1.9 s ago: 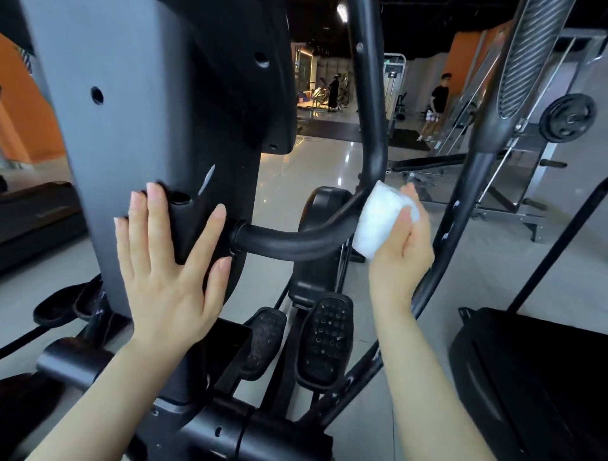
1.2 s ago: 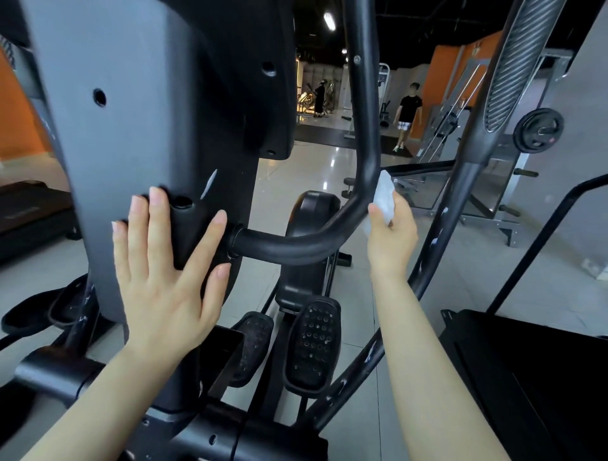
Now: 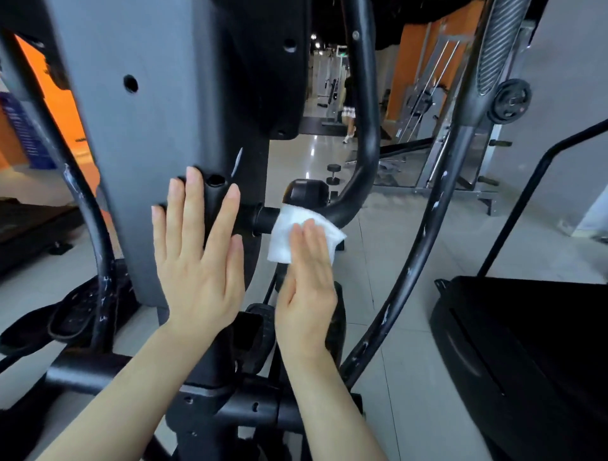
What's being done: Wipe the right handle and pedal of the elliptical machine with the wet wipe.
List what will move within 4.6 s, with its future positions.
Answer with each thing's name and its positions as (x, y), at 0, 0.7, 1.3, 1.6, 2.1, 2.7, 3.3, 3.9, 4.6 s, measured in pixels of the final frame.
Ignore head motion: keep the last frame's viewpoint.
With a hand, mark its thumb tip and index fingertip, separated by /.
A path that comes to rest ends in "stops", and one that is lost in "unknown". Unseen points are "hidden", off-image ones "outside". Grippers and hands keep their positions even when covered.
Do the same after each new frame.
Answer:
white wet wipe: (302, 235) (314, 230) (316, 210) outside (371, 47) (348, 47) (371, 178) (134, 350) outside
left hand: (225, 228)/(223, 183) (223, 236)/(220, 188) (244, 199)/(232, 155) (309, 110)/(301, 50) (307, 109)/(295, 48) (317, 162)/(303, 118) (361, 233)/(337, 198) (117, 331)/(122, 323) outside
right hand: (296, 257)/(296, 229) (340, 234)/(324, 234) (329, 219)/(301, 221) (398, 10)/outside (389, 79)/(377, 58) (388, 59)/(357, 56) (393, 174)/(368, 173) (143, 378)/(126, 348) outside

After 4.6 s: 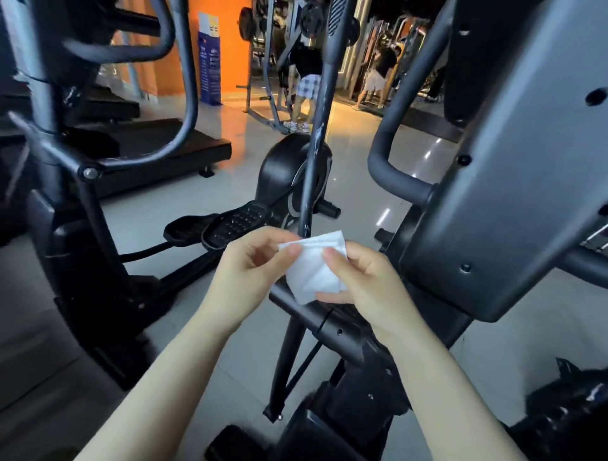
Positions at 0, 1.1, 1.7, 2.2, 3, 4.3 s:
white wet wipe: (314, 266) outside outside (427, 60) (427, 57) (410, 84)
left hand: (302, 246)/(303, 248) (357, 32)/outside (362, 34)/outside (362, 36)/outside (362, 38)/(373, 0) (358, 50)/(370, 16)
right hand: (325, 251)/(308, 255) outside outside (410, 108)/(408, 83) (411, 80)/(427, 50) (396, 102)/(394, 104)

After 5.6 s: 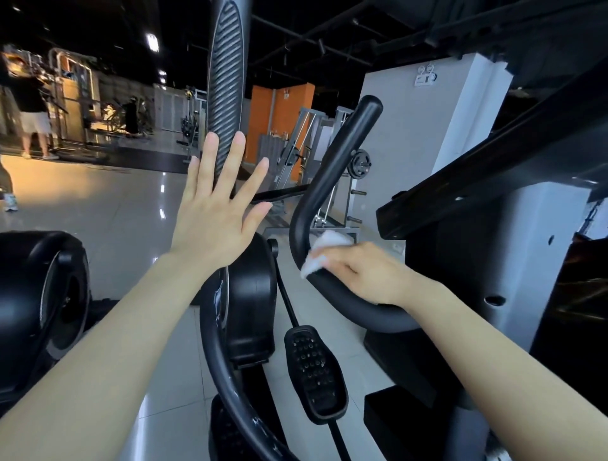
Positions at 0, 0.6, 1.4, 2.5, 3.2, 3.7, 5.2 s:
white wet wipe: (325, 252) (304, 238) (410, 283) (334, 290) (408, 315) (295, 201) (376, 321)
left hand: (267, 197)/(261, 154) (266, 197)/(261, 154) (357, 299)/(357, 262) (311, 314)/(324, 263) (313, 314)/(329, 269) (234, 248)/(239, 207) (312, 296)/(313, 256)
right hand: (324, 254)/(306, 265) (300, 279)/(288, 245) (421, 262)/(393, 266) (365, 297)/(333, 294) (408, 325)/(392, 318) (334, 208)/(309, 202) (382, 337)/(359, 335)

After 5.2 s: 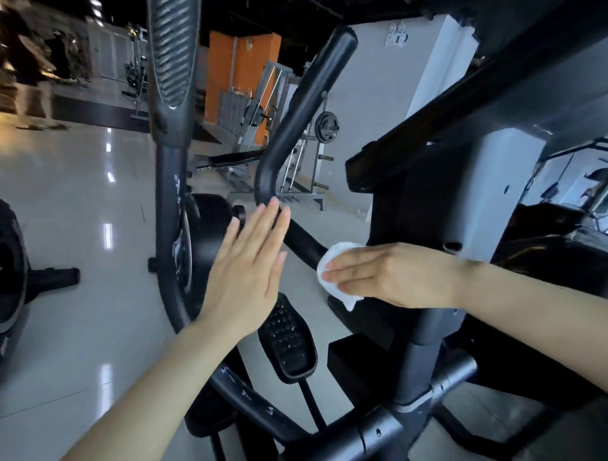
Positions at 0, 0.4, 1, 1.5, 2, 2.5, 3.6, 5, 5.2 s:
white wet wipe: (342, 273) (393, 278) (468, 369) outside (591, 282) (516, 216) outside (567, 10) (522, 78)
left hand: (279, 247)/(280, 206) (314, 268)/(307, 233) (450, 362)/(448, 330) (598, 296)/outside (578, 255)/(587, 258) (538, 206)/(533, 199) (538, 95)/(553, 62) (511, 99)/(514, 76) (508, 107)/(525, 85)
right hand: (348, 288)/(326, 287) (406, 295)/(409, 298) (479, 369)/(484, 388) outside/(583, 310) (594, 265)/(577, 264) (524, 207)/(517, 202) outside (552, 28)/(561, 9) (518, 89)/(518, 72)

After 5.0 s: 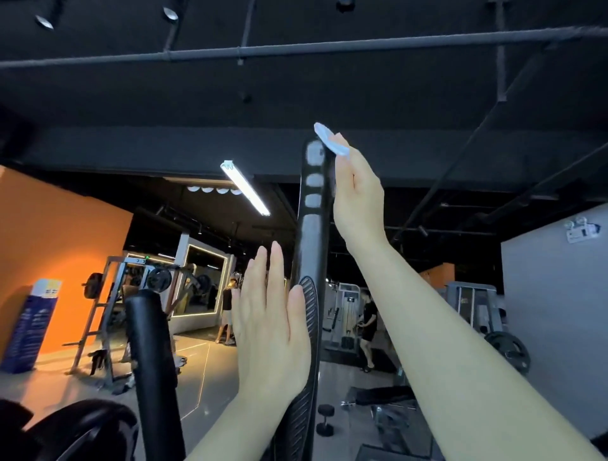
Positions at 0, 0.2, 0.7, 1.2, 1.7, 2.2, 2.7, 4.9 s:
white wet wipe: (331, 140) (321, 242) (317, 227) (375, 195) (312, 422) (282, 402) (361, 383) hidden
left hand: (290, 282)/(271, 245) (291, 298)/(277, 253) (295, 366)/(273, 307) (302, 390)/(260, 318) (292, 418)/(256, 346) (267, 456)/(252, 387) outside/(237, 440) (194, 309)/(194, 257)
right hand: (338, 165)/(317, 145) (320, 261)/(303, 237) (311, 258)/(294, 249) (376, 213)/(361, 196) (324, 451)/(315, 403) (294, 405)/(284, 369) (390, 366)/(369, 336) unknown

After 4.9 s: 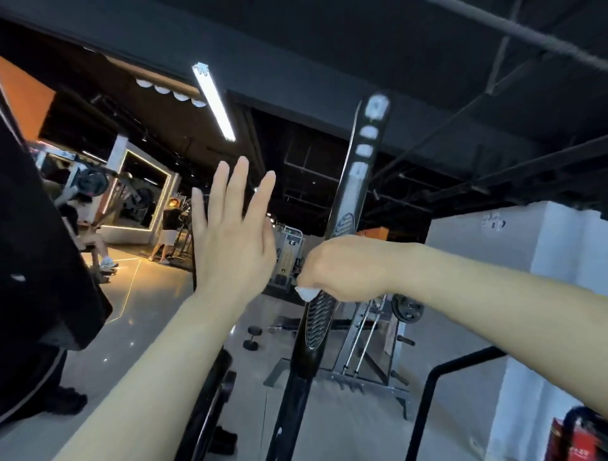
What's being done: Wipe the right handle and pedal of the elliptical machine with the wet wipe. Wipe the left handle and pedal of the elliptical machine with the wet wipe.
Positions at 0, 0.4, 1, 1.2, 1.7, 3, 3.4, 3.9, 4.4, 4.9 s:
white wet wipe: hidden (351, 85) (317, 218) (314, 263) outside (281, 413) (218, 403) (203, 381) (337, 191) (350, 200)
left hand: (257, 220)/(262, 175) (256, 211)/(253, 173) (264, 220)/(261, 182) (287, 285)/(296, 248) outside (276, 409)/(276, 409) (219, 399)/(213, 408) (243, 355)/(242, 354) (354, 256)/(356, 239) (369, 225)/(370, 207)

